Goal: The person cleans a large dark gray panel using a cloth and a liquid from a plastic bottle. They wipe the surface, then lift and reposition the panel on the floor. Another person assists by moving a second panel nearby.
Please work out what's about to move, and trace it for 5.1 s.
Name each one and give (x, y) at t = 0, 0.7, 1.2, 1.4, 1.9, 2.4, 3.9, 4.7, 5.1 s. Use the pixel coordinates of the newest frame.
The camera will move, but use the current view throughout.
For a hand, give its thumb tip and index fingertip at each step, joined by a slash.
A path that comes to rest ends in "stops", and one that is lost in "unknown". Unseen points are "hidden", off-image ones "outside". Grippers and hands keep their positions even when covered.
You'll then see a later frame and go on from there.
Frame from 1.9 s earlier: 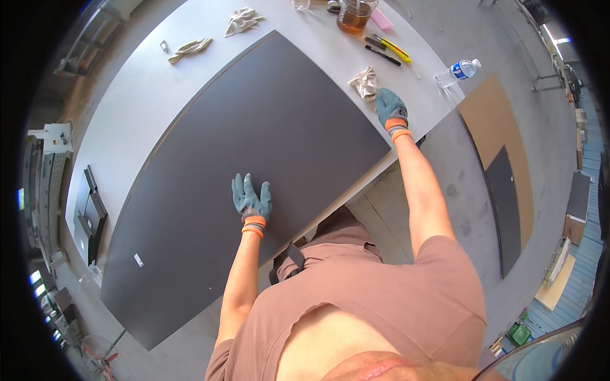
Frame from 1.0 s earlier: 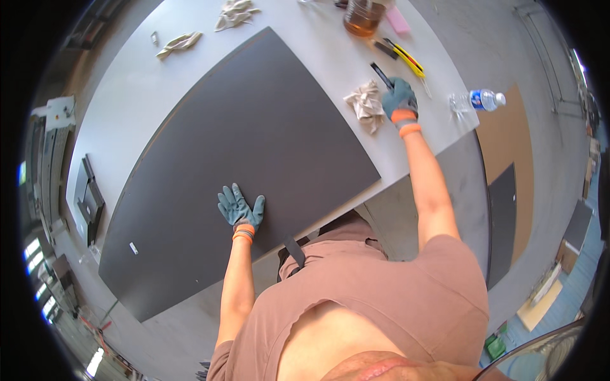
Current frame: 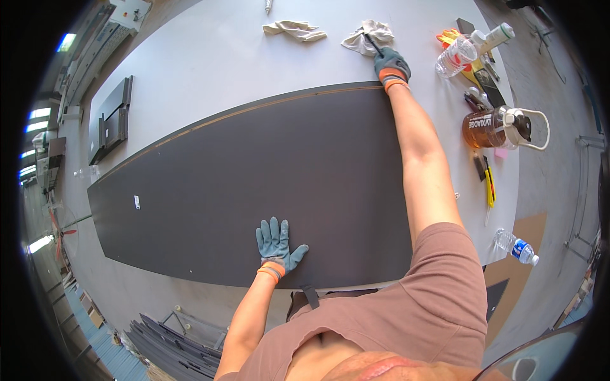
black marker pen: (375, 46) (396, 31) (435, 38) (413, 52) (402, 20) (215, 284) (103, 273) (93, 249) (98, 243)
small stained white cloth: hidden (374, 35) (409, 62) (401, 64) (365, 14) (222, 279) (117, 279) (116, 276) (119, 270)
right hand: (376, 53)/(381, 53) (387, 36)/(389, 40) (426, 40)/(429, 44) (407, 59)/(416, 60) (380, 30)/(380, 40) (230, 284)/(232, 279) (109, 275)/(112, 276) (96, 249)/(99, 250) (102, 242)/(101, 241)

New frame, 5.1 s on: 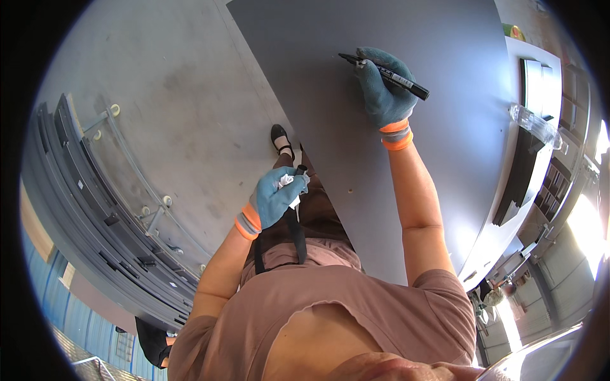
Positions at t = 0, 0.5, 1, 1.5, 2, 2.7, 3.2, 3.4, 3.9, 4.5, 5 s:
black marker pen: (386, 75) (373, 83) (369, 82) (372, 83) (371, 83) (373, 82) (369, 83) (372, 82) (383, 82) (280, 172) (254, 190)
small stained white cloth: (289, 186) (288, 182) (288, 179) (288, 178) (288, 177) (287, 176) (288, 175) (288, 175) (285, 173) (261, 189) (246, 203)
left hand: (302, 180)/(305, 186) (302, 176)/(305, 182) (302, 174)/(304, 179) (303, 174)/(304, 179) (301, 171)/(303, 177) (299, 170)/(302, 173) (300, 170)/(304, 173) (301, 169)/(304, 174) (290, 160)/(299, 163) (223, 153)/(253, 150) (208, 170)/(232, 165)
right hand: (365, 65)/(365, 53) (348, 73)/(354, 62) (345, 72)/(349, 60) (347, 72)/(351, 60) (347, 73)/(351, 61) (350, 72)/(354, 60) (346, 73)/(350, 62) (348, 73)/(352, 61) (359, 70)/(362, 60) (278, 160)/(262, 142) (301, 219)/(294, 203)

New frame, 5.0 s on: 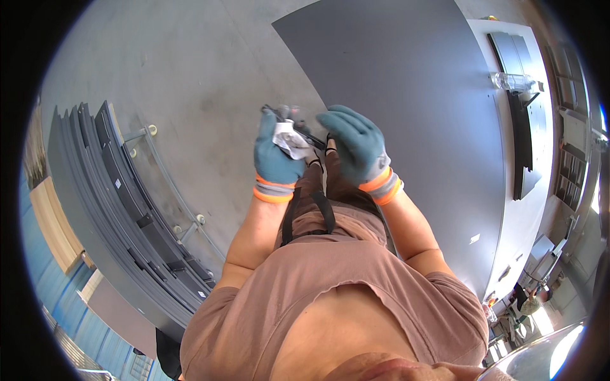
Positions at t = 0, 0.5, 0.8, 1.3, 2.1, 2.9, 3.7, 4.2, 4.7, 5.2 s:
black marker pen: (297, 130) (305, 111) (297, 94) (249, 80) (243, 84) (234, 75) (241, 70) (241, 71) stops
small stained white cloth: (291, 140) (315, 123) (319, 129) (380, 110) (358, 90) (322, 22) (341, 58) (355, 103) (328, 48) (290, 88)
left hand: (265, 113)/(282, 110) (295, 103)/(312, 99) (276, 69)/(297, 72) (236, 54)/(250, 58) (231, 58)/(247, 62) (221, 51)/(236, 54) (230, 45)/(245, 49) (229, 48)/(244, 51) stops
right hand: (332, 142)/(327, 119) (316, 138)/(319, 124) (330, 147)/(334, 129) (382, 119)/(383, 105) (361, 97)/(358, 86) (324, 30)/(339, 22) (354, 71)/(357, 56) (367, 114)/(367, 98) (337, 60)/(340, 47) (305, 91)/(299, 77)

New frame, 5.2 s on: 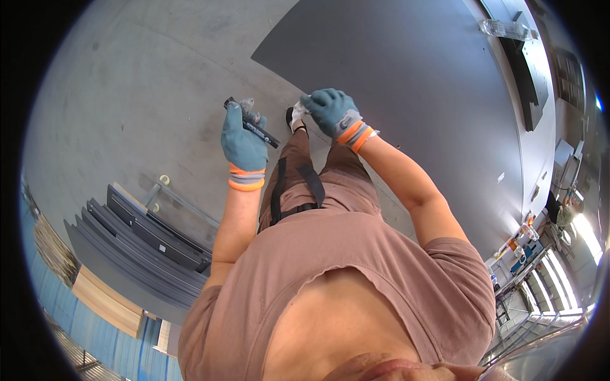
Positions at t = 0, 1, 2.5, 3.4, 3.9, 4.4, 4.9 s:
black marker pen: (254, 126) (253, 129) (260, 136) (261, 139) (261, 134) (257, 135) (271, 130)
small stained white cloth: (299, 111) (329, 60) (333, 78) (319, 68) (335, 39) (323, 43) (300, 125)
left hand: (229, 106)/(243, 102) (228, 105)/(245, 101) (237, 114)/(252, 111) (234, 115)/(250, 114) (236, 111)/(251, 110) (231, 109)/(249, 106) (249, 103)/(264, 102)
right hand: (315, 109)/(304, 98) (344, 72)/(340, 57) (350, 94)/(349, 84) (339, 76)/(337, 65) (353, 49)/(351, 39) (340, 56)/(338, 45) (318, 138)/(314, 133)

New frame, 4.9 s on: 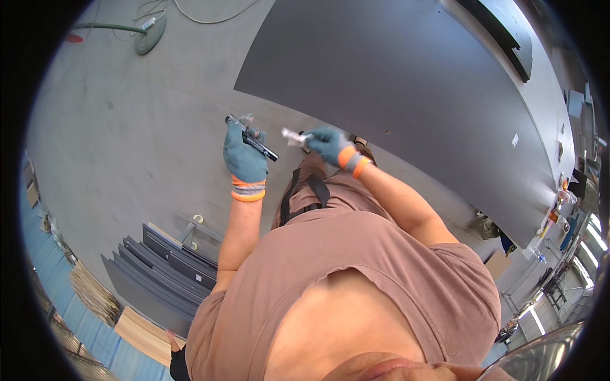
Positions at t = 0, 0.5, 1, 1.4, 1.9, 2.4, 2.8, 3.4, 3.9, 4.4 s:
black marker pen: (254, 140) (313, 132) (402, 102) (447, 105) (430, 123) (396, 98) (408, 114) (453, 77) (473, 60) hidden
small stained white cloth: (295, 138) (366, 109) (429, 90) (462, 106) (456, 102) (456, 102) (456, 102) (456, 102) (456, 102) (451, 95)
left hand: (230, 121)/(244, 118) (289, 108)/(301, 106) (404, 75)/(401, 72) (453, 85)/(452, 82) (428, 94)/(436, 101) (410, 110)/(410, 109) (404, 128)/(405, 129) (453, 100)/(449, 101) (471, 42)/(461, 24) outside
right hand: (306, 143)/(304, 139) (313, 133)/(311, 132) (449, 97)/(444, 92) (457, 106)/(466, 89) (437, 105)/(440, 88) (440, 99)/(437, 83) (425, 119)/(418, 105) (454, 94)/(446, 91) (488, 71)/(483, 70) (457, 99)/(460, 83)

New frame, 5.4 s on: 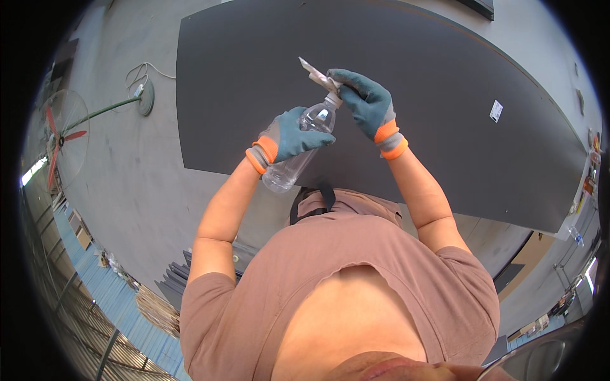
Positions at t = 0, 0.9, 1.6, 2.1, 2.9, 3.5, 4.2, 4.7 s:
small stained white cloth: (321, 77) (329, 100) (331, 74) (208, 136) (359, 170) (199, 138) (262, 143) (227, 128)
clear plastic bottle with white cap: (302, 142) (302, 159) (273, 180) (221, 207) (218, 199) (218, 205) (217, 202) (213, 198)
left hand: (331, 139)/(317, 123) (323, 162)/(305, 133) (282, 183)/(264, 159) (225, 208)/(216, 194) (218, 199)/(211, 188) (220, 205)/(212, 195) (218, 203)/(211, 192) (218, 199)/(207, 189)
right hand: (345, 89)/(335, 73) (340, 100)/(333, 88) (344, 87)/(336, 76) (225, 135)/(211, 133) (371, 171)/(357, 167) (212, 129)/(200, 132) (276, 143)/(263, 140) (237, 132)/(242, 128)

